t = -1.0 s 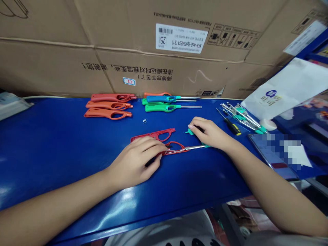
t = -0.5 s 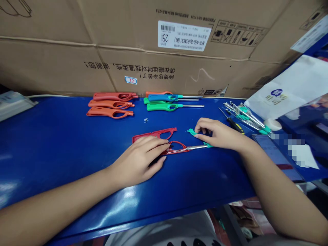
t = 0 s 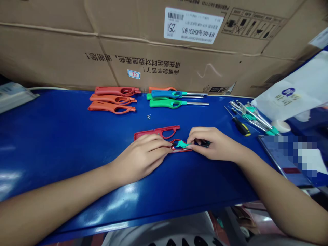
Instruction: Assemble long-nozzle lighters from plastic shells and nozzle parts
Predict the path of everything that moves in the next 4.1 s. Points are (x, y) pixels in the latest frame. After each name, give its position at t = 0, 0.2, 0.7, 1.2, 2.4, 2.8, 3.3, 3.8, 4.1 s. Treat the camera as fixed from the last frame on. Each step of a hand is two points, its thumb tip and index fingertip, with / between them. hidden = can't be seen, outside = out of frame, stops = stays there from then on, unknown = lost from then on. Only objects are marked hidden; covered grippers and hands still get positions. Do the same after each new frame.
small green plastic trigger: (181, 144) (180, 144) (175, 144) (176, 146) (176, 148) (175, 148) (176, 149) (177, 151) (179, 153)
right hand: (189, 146)/(188, 148) (188, 147)/(186, 148) (183, 147)/(181, 150) (184, 148)/(182, 152) (184, 151)/(182, 153) (185, 150)/(181, 153) (186, 152)/(182, 153) (184, 155)/(182, 155) (184, 155)/(186, 150)

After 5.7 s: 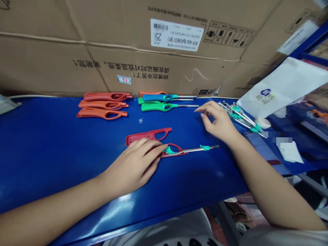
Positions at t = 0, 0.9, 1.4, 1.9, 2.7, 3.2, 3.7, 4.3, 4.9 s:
clear lighter fuel tank: hidden hidden hidden (220, 110) (191, 118) (164, 149) (161, 149) (158, 144) (154, 146)
left hand: (158, 159)/(169, 147) (160, 160)/(169, 148) (159, 160)/(169, 148) (159, 160)/(169, 149) (159, 153)/(166, 143) (163, 158)/(165, 137) (161, 156)/(167, 136) (152, 148)/(164, 139) (154, 144)/(162, 139)
right hand: (203, 115)/(196, 113) (216, 111)/(218, 110) (211, 114)/(213, 110) (214, 113)/(214, 111) (191, 118)/(196, 117) (164, 153)/(168, 143) (167, 151)/(163, 148) (172, 145)/(173, 145) (170, 152)/(173, 152)

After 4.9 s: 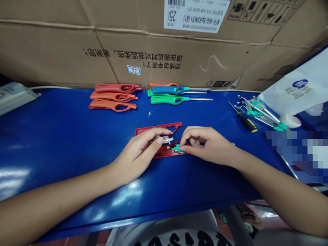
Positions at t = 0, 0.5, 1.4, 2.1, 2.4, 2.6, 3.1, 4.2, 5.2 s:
clear lighter fuel tank: (164, 141) (164, 144) (162, 160) (151, 179) (153, 178) (149, 172) (161, 146) (169, 149) (167, 146)
left hand: (164, 139)/(172, 134) (168, 146)/(173, 141) (167, 154)/(163, 158) (169, 160)/(175, 162) (171, 161)/(172, 165) (168, 154)/(174, 157) (163, 149)/(164, 137) (170, 154)/(170, 150) (168, 150)/(172, 146)

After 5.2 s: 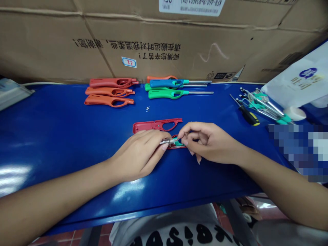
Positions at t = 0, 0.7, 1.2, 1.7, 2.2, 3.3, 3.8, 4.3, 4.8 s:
right hand: (181, 142)/(179, 140) (180, 141)/(178, 146) (179, 141)/(180, 149) (180, 142)/(181, 149) (179, 143)/(179, 149) (179, 144)/(179, 151) (178, 144)/(178, 151) (178, 145)/(179, 153) (178, 142)/(180, 149)

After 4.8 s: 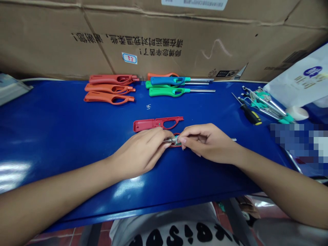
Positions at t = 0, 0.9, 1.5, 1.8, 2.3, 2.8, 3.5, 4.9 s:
clear lighter fuel tank: (168, 140) (168, 140) (167, 140) (166, 138) (166, 139) (161, 141) (155, 144) (156, 144)
red lighter shell half with metal nozzle: (172, 144) (172, 144) (172, 144) (172, 144) (172, 144) (170, 142) (166, 142) (163, 143)
left hand: (167, 145)/(172, 141) (167, 144)/(170, 141) (168, 143)/(169, 141) (169, 143)/(169, 140) (168, 143)/(169, 141) (163, 145)/(166, 142) (157, 147)/(163, 143) (156, 146)/(162, 144)
right hand: (179, 140)/(181, 148) (177, 138)/(178, 142) (176, 138)/(177, 143) (177, 136)/(178, 140) (176, 136)/(175, 139) (184, 131)/(182, 133) (185, 133)/(181, 136) (181, 143)/(180, 149)

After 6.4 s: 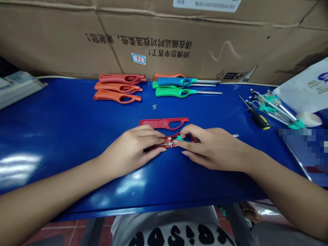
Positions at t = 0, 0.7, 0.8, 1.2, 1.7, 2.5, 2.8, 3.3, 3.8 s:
left hand: (166, 150)/(169, 145) (164, 149)/(171, 139) (164, 149)/(174, 142) (160, 148)/(180, 143) (163, 148)/(180, 143) (159, 147)/(161, 144) (154, 146)/(155, 142) (153, 146)/(152, 146) (150, 133)/(157, 128)
right hand: (186, 155)/(175, 145) (192, 142)/(192, 143) (192, 142)/(192, 143) (189, 141)/(189, 143) (189, 142)/(186, 143) (196, 139)/(195, 142) (198, 136)/(196, 140) (195, 139)/(197, 140) (200, 123)/(183, 124)

